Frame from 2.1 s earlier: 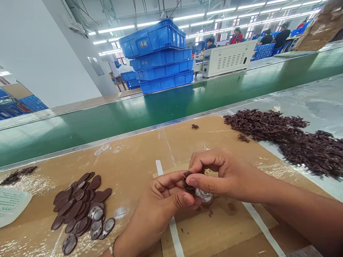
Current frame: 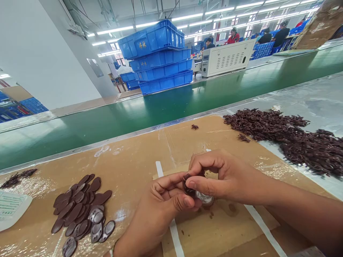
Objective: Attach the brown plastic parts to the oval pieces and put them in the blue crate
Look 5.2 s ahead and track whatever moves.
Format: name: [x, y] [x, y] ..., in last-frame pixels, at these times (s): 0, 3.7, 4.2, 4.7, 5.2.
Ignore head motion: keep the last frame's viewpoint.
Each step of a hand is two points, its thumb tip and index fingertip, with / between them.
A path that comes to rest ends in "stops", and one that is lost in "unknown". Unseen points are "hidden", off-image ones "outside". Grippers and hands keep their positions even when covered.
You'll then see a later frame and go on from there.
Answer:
brown oval piece: hidden [153, 161] [150, 168] [156, 167] [156, 168]
small brown plastic clip: [243, 138] [243, 138] [246, 141] [248, 144] [228, 130]
left hand: [199, 197]/[196, 177] [159, 164]/[152, 157] [154, 163]/[154, 160] [160, 162]/[155, 162] [164, 167]/[156, 165]
right hand: [184, 191]/[192, 192] [258, 138]/[259, 137] [242, 140]/[237, 142] [260, 146]/[244, 147] [230, 127]/[224, 132]

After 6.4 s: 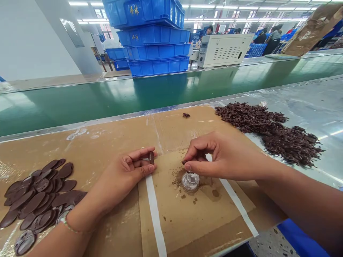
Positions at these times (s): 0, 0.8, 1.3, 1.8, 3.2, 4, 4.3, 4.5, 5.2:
brown oval piece: [152, 158] [152, 158] [152, 158] [152, 158] [172, 177] [173, 177] [172, 180] [171, 183] [168, 184]
small brown plastic clip: [186, 165] [189, 165] [188, 167] [188, 167] [174, 171] [173, 172] [172, 172] [171, 173] [170, 177]
left hand: [160, 164]/[156, 149] [159, 164]/[155, 150] [158, 164]/[155, 150] [159, 163]/[156, 149] [181, 192]/[179, 161] [184, 187]/[185, 163] [182, 184]/[181, 179] [177, 177]/[172, 173] [176, 174]/[167, 174]
right hand: [187, 167]/[187, 170] [190, 165]/[190, 168] [191, 170]/[190, 172] [191, 169]/[192, 172] [181, 174]/[179, 170] [170, 182]/[179, 176] [174, 193]/[185, 175] [172, 190]/[187, 176] [171, 202]/[184, 183]

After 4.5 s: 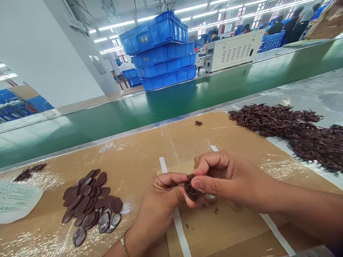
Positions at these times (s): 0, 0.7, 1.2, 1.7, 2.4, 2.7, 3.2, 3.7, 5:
brown oval piece: [191, 191] [189, 192] [191, 194] [190, 192] [190, 193] [191, 192] [190, 193] [191, 193] [188, 176]
left hand: [196, 186]/[191, 182] [195, 183]/[187, 183] [196, 185]/[187, 183] [197, 184]/[188, 181] [201, 186]/[190, 181] [197, 184]/[188, 182] [197, 185]/[188, 182] [197, 185]/[188, 182] [197, 190]/[188, 165]
right hand: [194, 197]/[206, 185] [194, 207]/[204, 192] [192, 206]/[206, 194] [194, 210]/[207, 195] [192, 203]/[203, 192] [192, 200]/[203, 191] [194, 207]/[207, 195] [194, 207]/[205, 194] [203, 158]/[196, 158]

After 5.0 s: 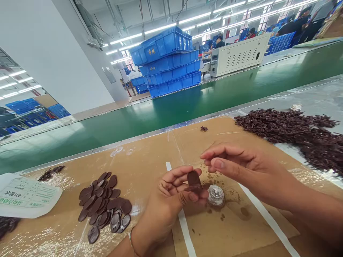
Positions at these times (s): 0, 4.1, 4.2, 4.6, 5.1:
brown oval piece: hidden [163, 162] [163, 163] [168, 169] [168, 168]
left hand: [202, 195]/[194, 170] [165, 161]/[163, 161] [166, 160]/[163, 162] [173, 164]/[169, 162] [175, 170]/[172, 160]
right hand: [207, 164]/[201, 164] [307, 145]/[301, 143] unknown

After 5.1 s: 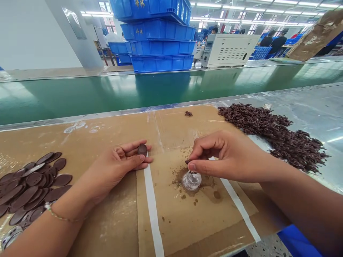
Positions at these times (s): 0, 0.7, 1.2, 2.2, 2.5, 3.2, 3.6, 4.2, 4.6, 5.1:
brown oval piece: [142, 151] [144, 152] [144, 152] [145, 152] [144, 151] [167, 168] [168, 167] [167, 171] [165, 185] [168, 189]
small brown plastic clip: [190, 166] [188, 166] [191, 166] [190, 165] [190, 163] [182, 155] [173, 166] [171, 169] [169, 176] [172, 181]
left hand: [150, 153]/[148, 142] [152, 158]/[149, 143] [154, 157]/[150, 143] [153, 157]/[149, 143] [153, 156]/[149, 143] [176, 178]/[176, 153] [178, 178]/[178, 153] [177, 179]/[178, 160] [171, 169]/[168, 173] [177, 174]/[170, 177]
right hand: [188, 168]/[193, 172] [187, 168]/[193, 172] [191, 169]/[197, 173] [191, 169]/[197, 173] [192, 165]/[197, 169] [186, 156]/[187, 154] [177, 168]/[175, 166] [171, 170]/[178, 176] [171, 192]/[189, 190] [172, 190]/[192, 196]

